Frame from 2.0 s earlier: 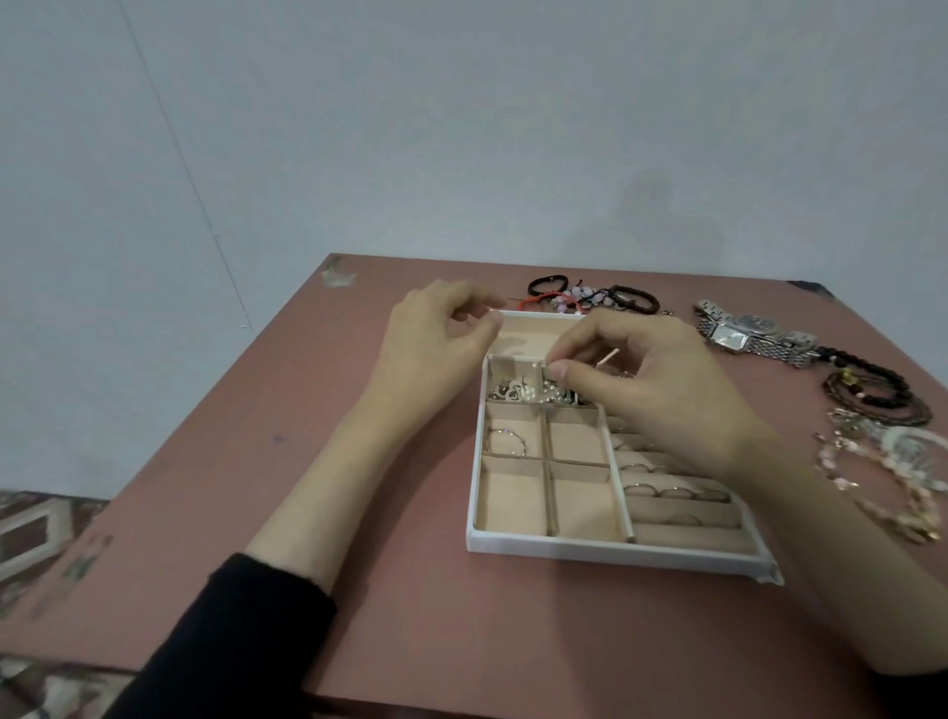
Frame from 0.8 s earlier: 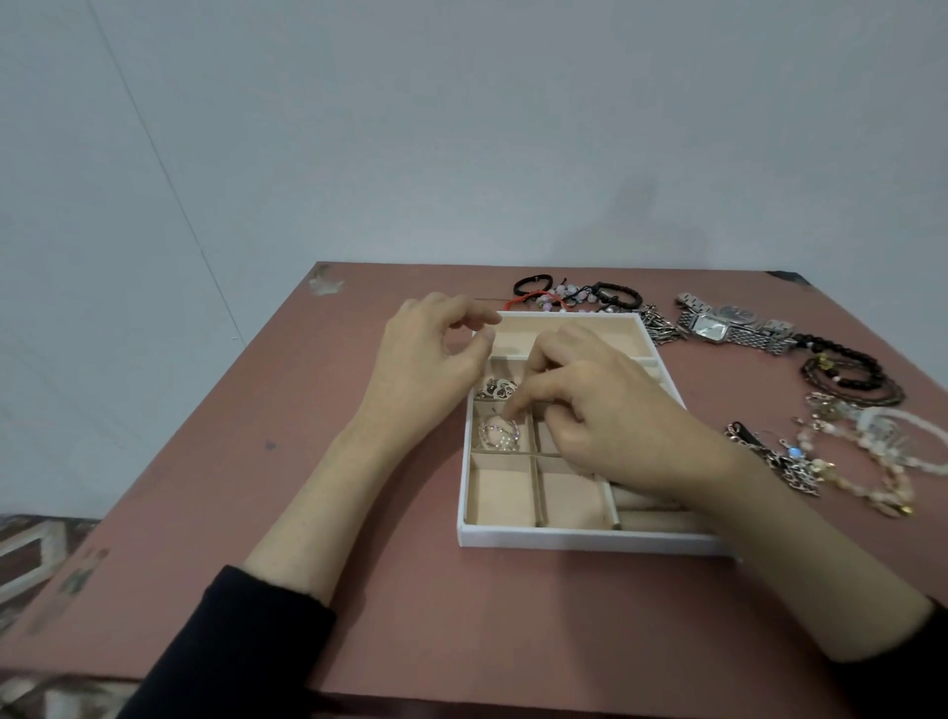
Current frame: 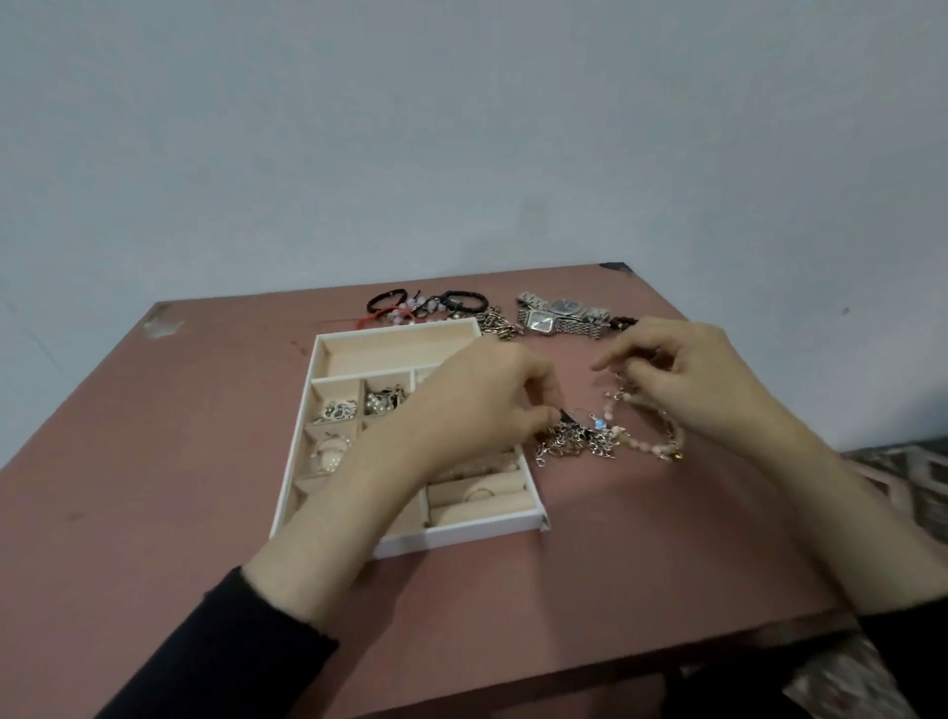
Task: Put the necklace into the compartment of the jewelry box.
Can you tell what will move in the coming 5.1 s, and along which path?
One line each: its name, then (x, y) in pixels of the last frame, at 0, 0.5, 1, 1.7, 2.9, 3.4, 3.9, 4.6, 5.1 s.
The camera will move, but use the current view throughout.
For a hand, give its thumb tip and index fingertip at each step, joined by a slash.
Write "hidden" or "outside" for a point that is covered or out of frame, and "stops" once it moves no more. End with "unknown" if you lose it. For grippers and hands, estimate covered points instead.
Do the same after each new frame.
gold link chain: (550, 446) (547, 444) (589, 355) (578, 220) (552, 222) (498, 238) (328, 342) (301, 516) (294, 537)
silver chain with black plate: (581, 437) (581, 437) (561, 405) (556, 328) (537, 422) (547, 340) (396, 306) (296, 449) (294, 491)
left hand: (557, 411)/(558, 407) (565, 413)/(563, 409) (586, 289)/(574, 296) (564, 125)/(559, 135) (539, 102)/(534, 116) (483, 133)/(480, 146) (308, 238)/(308, 249) (314, 462)/(307, 469) (278, 436)/(296, 431)
right hand: (629, 363)/(594, 369) (631, 364)/(595, 372) (632, 363)/(594, 369) (562, 385)/(563, 392) (519, 408)/(520, 407) (552, 275)/(556, 272) (411, 193)/(417, 181) (291, 359)/(288, 354) (285, 417)/(284, 411)

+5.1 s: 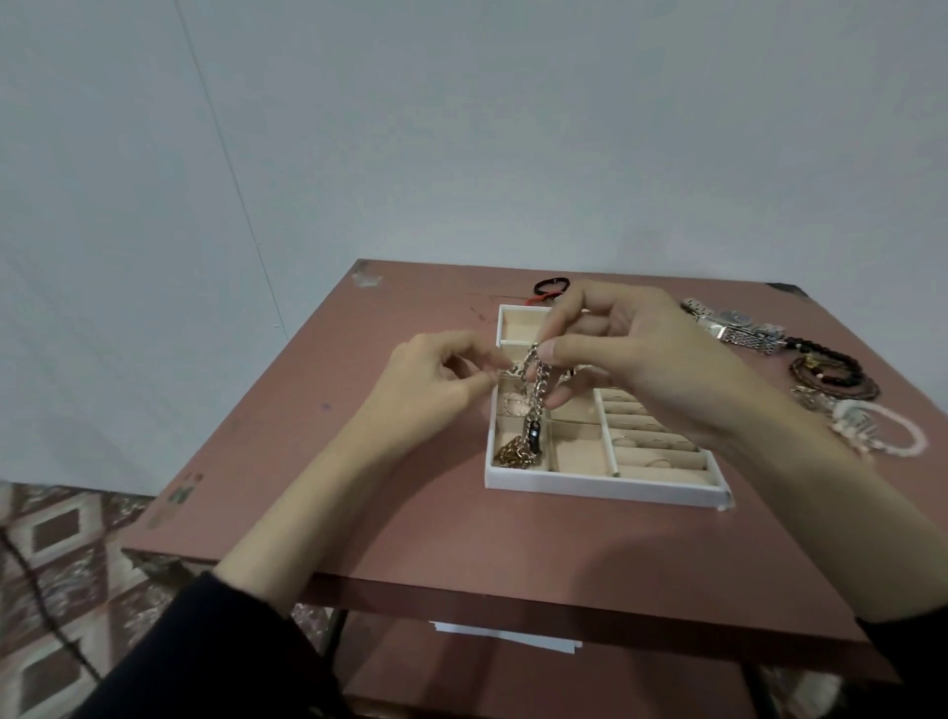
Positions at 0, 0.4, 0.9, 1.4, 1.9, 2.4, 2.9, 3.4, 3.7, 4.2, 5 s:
silver chain with black plate: (535, 415) (526, 445) stops
blue gem threader earring: (771, 432) (771, 432) (771, 432) (771, 432) (774, 438) (800, 406) (853, 298) (842, 296) (819, 285) (703, 258) (537, 270)
gold dangling earring: (807, 398) (807, 398) (807, 398) (807, 398) (807, 398) (807, 398) (807, 398) (800, 393) (825, 357) (727, 295) (586, 321)
left hand: (496, 376)/(517, 373) (482, 354)/(500, 337) (489, 356)/(506, 338) (724, 362)/(745, 352) (779, 446)/(773, 426) (804, 400)/(788, 404) (855, 292)/(831, 305) (838, 298)/(822, 310) (819, 282)/(798, 296) (699, 262)/(691, 264) (529, 273)/(541, 264)
right hand: (533, 356)/(541, 350) (521, 419)/(520, 417) (537, 412)/(506, 419) (780, 364)/(753, 362) (861, 378)/(833, 361) (869, 375)/(838, 357) (829, 395)/(801, 384) (806, 376)/(801, 385) (830, 327)/(820, 334) (735, 278)/(727, 284) (592, 301)/(585, 303)

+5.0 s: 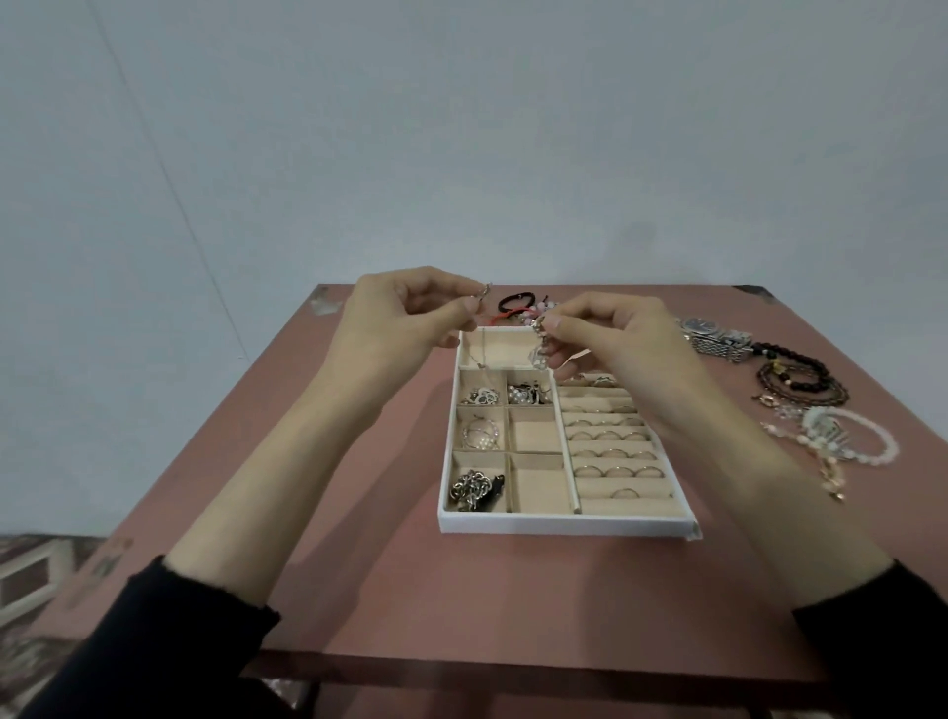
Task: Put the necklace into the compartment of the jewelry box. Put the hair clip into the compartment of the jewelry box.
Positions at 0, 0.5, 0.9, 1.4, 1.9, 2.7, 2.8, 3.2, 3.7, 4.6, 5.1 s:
blue gem threader earring: (483, 297) (475, 276) (478, 326) (485, 381) (484, 392) stops
gold dangling earring: (541, 345) (530, 351) (531, 355) (529, 365) (512, 382) (527, 436) stops
pink crystal earring: (776, 405) (776, 405) (776, 405) (776, 405) (776, 405) (776, 405) (776, 405) (776, 405) (784, 410) (740, 378) (674, 354)
silver wing-shaped hair clip: (825, 430) (825, 430) (825, 430) (825, 430) (825, 430) (825, 430) (825, 430) (825, 430) (825, 430) (813, 398) (711, 380)
white bead bracelet: (850, 436) (850, 436) (850, 436) (850, 436) (850, 436) (850, 436) (850, 436) (850, 436) (850, 436) (832, 411) (768, 404)
left hand: (474, 300)/(486, 290) (464, 280)/(475, 270) (467, 332)/(476, 322) (484, 377)/(485, 374) (485, 365)/(481, 379) (481, 353)/(485, 361) (501, 358)/(511, 358) (714, 359)/(736, 354) (772, 407)/(780, 397) (732, 341)/(723, 353) (668, 328)/(667, 339)
right hand: (545, 325)/(537, 327) (539, 335)/(529, 340) (537, 333)/(527, 338) (531, 349)/(524, 354) (512, 364)/(506, 369) (533, 380)/(516, 386) (556, 373)/(537, 377) (796, 361)/(774, 358) (865, 415)/(840, 413) (828, 375)/(825, 382) (778, 351)/(771, 350)

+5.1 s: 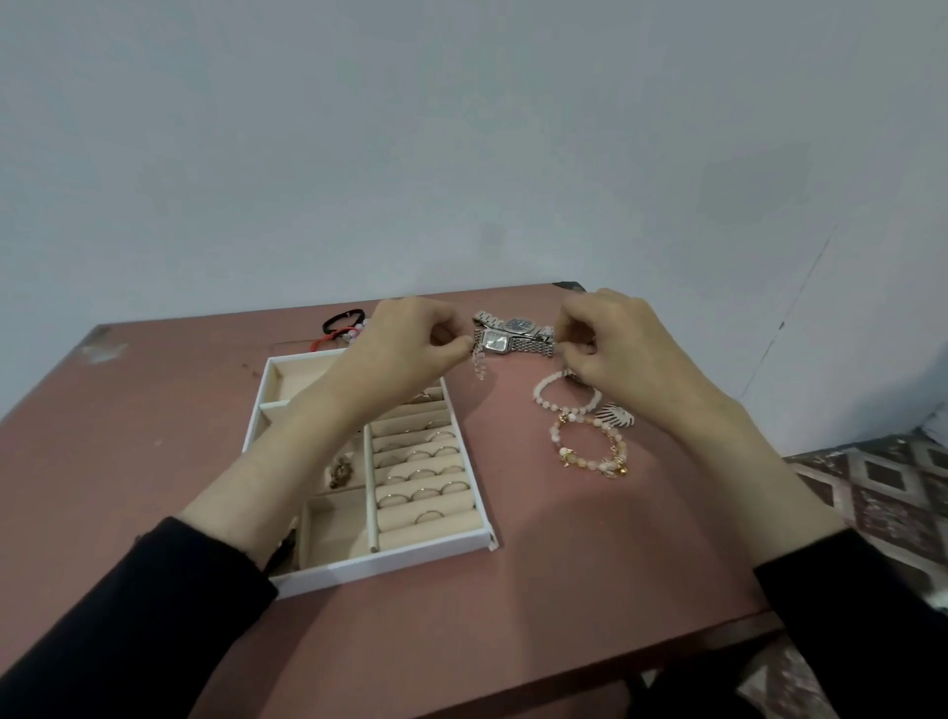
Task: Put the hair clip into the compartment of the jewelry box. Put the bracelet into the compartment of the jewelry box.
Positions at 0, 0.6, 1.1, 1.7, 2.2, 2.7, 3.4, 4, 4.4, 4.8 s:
pink crystal earring: (478, 360) (350, 393) (343, 459) (343, 475) stops
silver wing-shaped hair clip: (513, 380) (388, 378) (386, 390) (368, 406) (333, 524) (338, 536) stops
silver wing-shaped hair clip: (613, 417) (613, 417) (613, 417) (613, 417) (613, 417) (613, 417) (613, 417) (556, 358) (514, 316) (457, 390)
white bead bracelet: (567, 393) (567, 393) (567, 393) (567, 393) (567, 393) (567, 393) (567, 393) (564, 393) (561, 392) (514, 351)
left hand: (468, 336)/(471, 346) (337, 366)/(345, 381) (334, 442)/(353, 441) (298, 425)/(337, 420) (262, 396)/(291, 375) (289, 389)/(316, 369) (589, 384)/(600, 375) (624, 379)/(621, 387) (539, 310)/(532, 322) (404, 357)/(398, 368)
right hand: (568, 344)/(561, 345) (388, 366)/(385, 359) (382, 378)/(382, 370) (363, 395)/(362, 390) (314, 522)/(306, 508) (322, 468)/(326, 466) (634, 362)/(605, 355) (646, 355)/(619, 347) (581, 404)/(568, 397) (527, 318)/(524, 319)

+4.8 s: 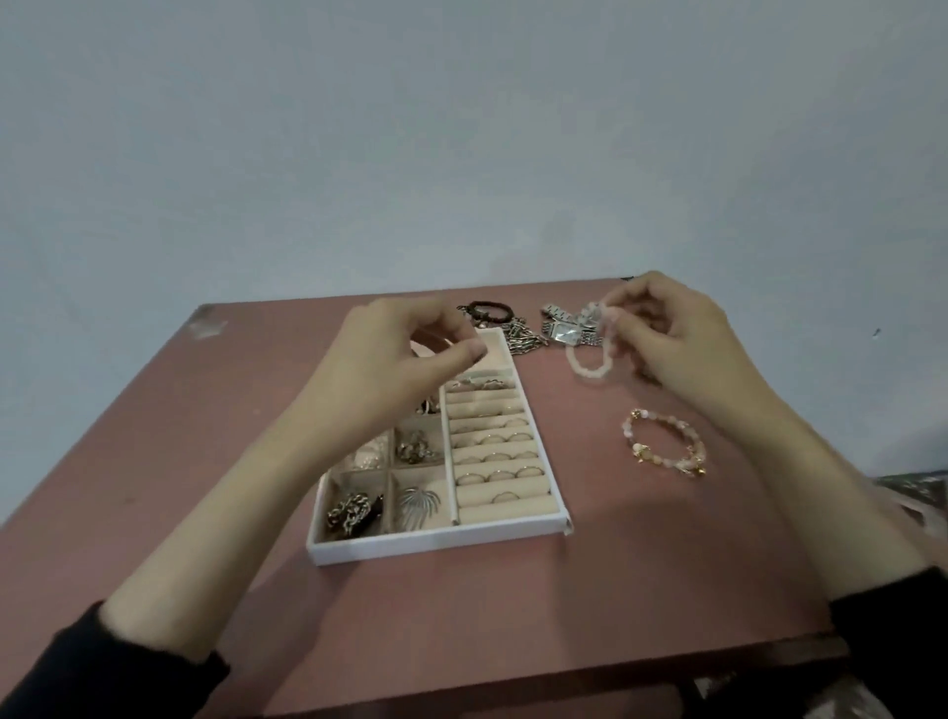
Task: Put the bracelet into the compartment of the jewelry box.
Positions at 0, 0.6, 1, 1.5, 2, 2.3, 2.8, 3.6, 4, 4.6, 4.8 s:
silver wing-shaped hair clip: (534, 378) (423, 508) (424, 517) (425, 504) stops
white bead bracelet: (591, 342) (437, 373) (430, 372) (412, 387) (408, 430) (410, 430) (417, 439) stops
left hand: (489, 342)/(482, 353) (434, 494)/(432, 497) (447, 506)/(451, 496) (368, 357)/(376, 365) (366, 371)/(379, 364) (363, 371)/(375, 365) (358, 366)/(372, 364) (363, 369)/(376, 364) (401, 364)/(415, 357) (657, 424)/(621, 403) (644, 420)/(623, 410)
right hand: (606, 310)/(604, 311) (454, 336)/(448, 333) (442, 338)/(438, 334) (426, 355)/(419, 353) (418, 400)/(408, 406) (415, 425)/(393, 436) (428, 436)/(412, 427) (413, 434)/(396, 438) (573, 354)/(554, 352) (695, 342)/(672, 328) (689, 348)/(667, 338)

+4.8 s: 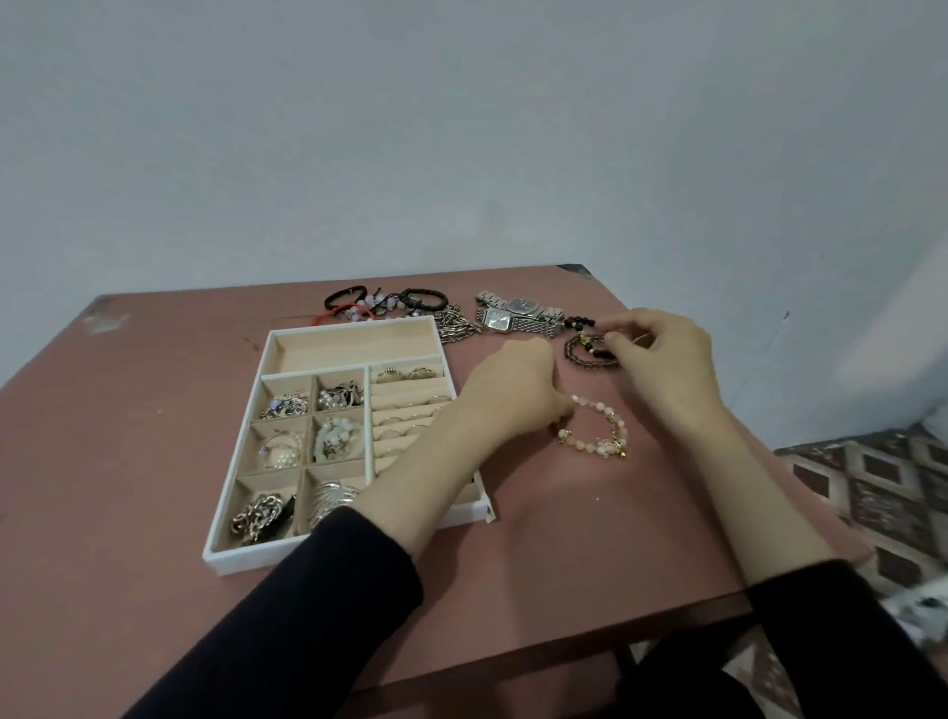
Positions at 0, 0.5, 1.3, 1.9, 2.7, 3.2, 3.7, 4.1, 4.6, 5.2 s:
peach and gold bead bracelet: (591, 427) (525, 352) (396, 323) (225, 369) (270, 448) (255, 445) (260, 445) (269, 454) (271, 449) (272, 444)
brown bead bracelet: (592, 351) (581, 346) (487, 307) (380, 328) (375, 341) (376, 344) (378, 344) (377, 343) (377, 344) (336, 339)
left hand: (571, 403)/(552, 395) (530, 314)/(521, 323) (418, 269)/(404, 281) (251, 310)/(242, 322) (293, 436)/(287, 434) (294, 420)/(286, 416) (273, 461)/(320, 417) (264, 453)/(293, 441) (252, 431)/(289, 444) (254, 416)/(313, 405)
right hand: (612, 332)/(592, 322) (591, 339)/(585, 347) (509, 268)/(497, 269) (400, 291)/(386, 288) (392, 303)/(375, 299) (391, 304)/(376, 301) (393, 305)/(380, 301) (393, 304)/(379, 303) (395, 305)/(381, 301) (353, 299)/(339, 295)

